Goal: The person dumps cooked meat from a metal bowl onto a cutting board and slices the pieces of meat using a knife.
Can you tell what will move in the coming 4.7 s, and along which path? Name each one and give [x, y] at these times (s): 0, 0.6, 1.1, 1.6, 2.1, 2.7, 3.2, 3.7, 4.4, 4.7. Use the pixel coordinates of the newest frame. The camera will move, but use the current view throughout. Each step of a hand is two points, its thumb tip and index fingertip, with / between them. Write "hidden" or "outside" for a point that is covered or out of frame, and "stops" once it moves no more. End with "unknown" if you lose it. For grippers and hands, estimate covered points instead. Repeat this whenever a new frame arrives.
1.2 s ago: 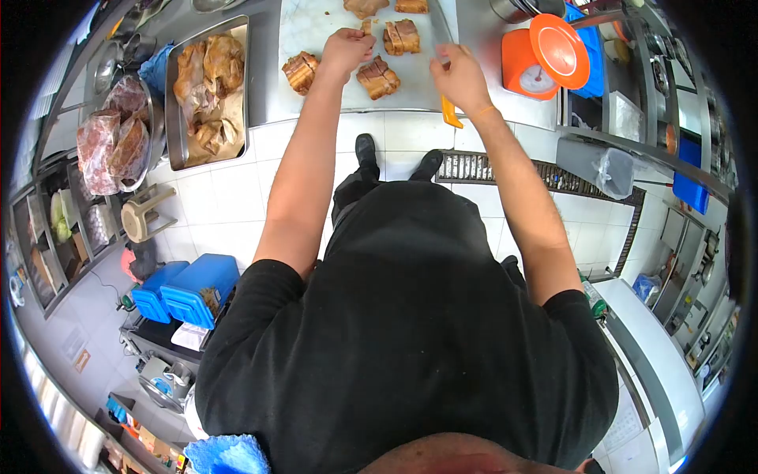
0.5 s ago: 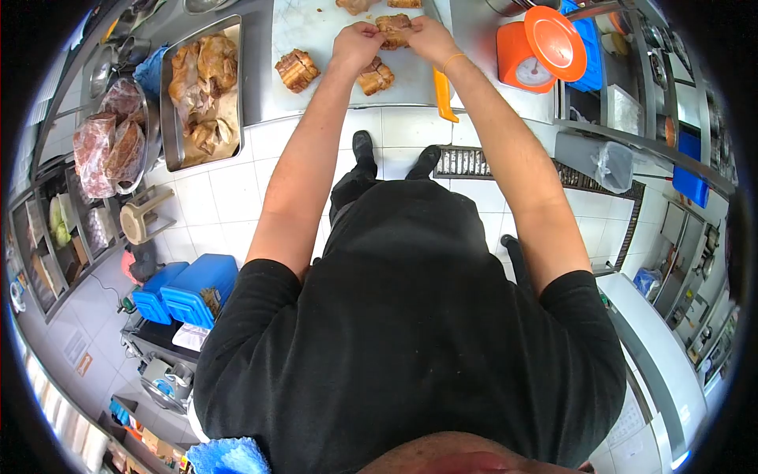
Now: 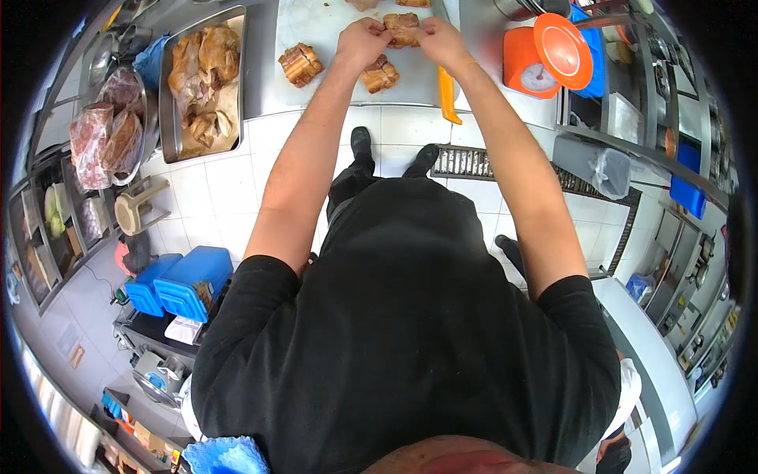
long knife with yellow handle: [444, 59] [444, 59] [444, 59] [444, 59] [444, 59] [444, 59] [444, 46] [471, 55] [447, 32] [400, 52]
sliced cooked pork block: [379, 75] [374, 70] [397, 33] [402, 24] stops
browned pork belly slab: [362, 2] [362, 2] [362, 2] [362, 2] [362, 2] [362, 2] [362, 2] outside [344, 19] [347, 48]
left hand: [393, 34]/[379, 30] [372, 91]/[356, 58] [391, 55]/[385, 17] [406, 42]/[396, 6] [388, 28]/[381, 35] [371, 39]/[370, 50] [305, 94]/[307, 88] [381, 3]/outside [352, 38]/[330, 9] [354, 66]/[337, 41]
right hand: [415, 29]/[422, 24] [381, 82]/[388, 57] [402, 48]/[412, 29] [409, 27]/[417, 24] [405, 10]/[416, 28] [413, 8]/[423, 25] [441, 82]/[469, 61] [475, 86]/[493, 64] [470, 87]/[477, 68] [432, 99]/[441, 86]

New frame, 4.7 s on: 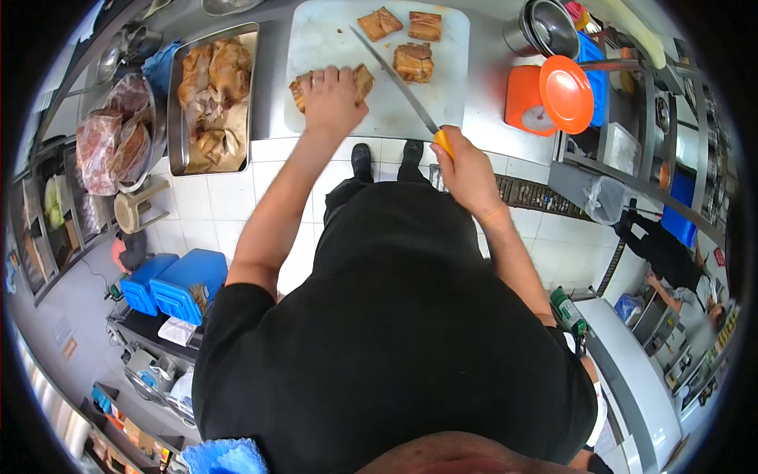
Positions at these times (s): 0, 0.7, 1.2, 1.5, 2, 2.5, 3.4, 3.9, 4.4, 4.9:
long knife with yellow handle: [410, 97] [399, 129] [370, 102] [386, 120] [373, 113] [393, 112] [381, 95] [405, 118] [401, 117] [443, 118]
browned pork belly slab: [358, 83] [374, 106] [374, 105] [373, 106] [374, 105] [374, 106] [376, 99] [378, 99] [380, 98] [374, 104]
left hand: [364, 102]/[348, 75] [377, 125]/[358, 100] [377, 125]/[361, 100] [374, 132]/[353, 102] [373, 129]/[358, 101] [385, 120]/[362, 91] [388, 113]/[363, 87] [386, 111]/[367, 90] [385, 112]/[368, 90] [386, 124]/[360, 89]
right hand: [436, 147]/[445, 134] [427, 166]/[440, 159] [394, 136]/[406, 132] [414, 158]/[428, 152] [393, 151]/[406, 143] [417, 153]/[432, 146] [410, 134]/[420, 127] [435, 157]/[447, 149] [424, 155]/[436, 147] [457, 161]/[471, 157]

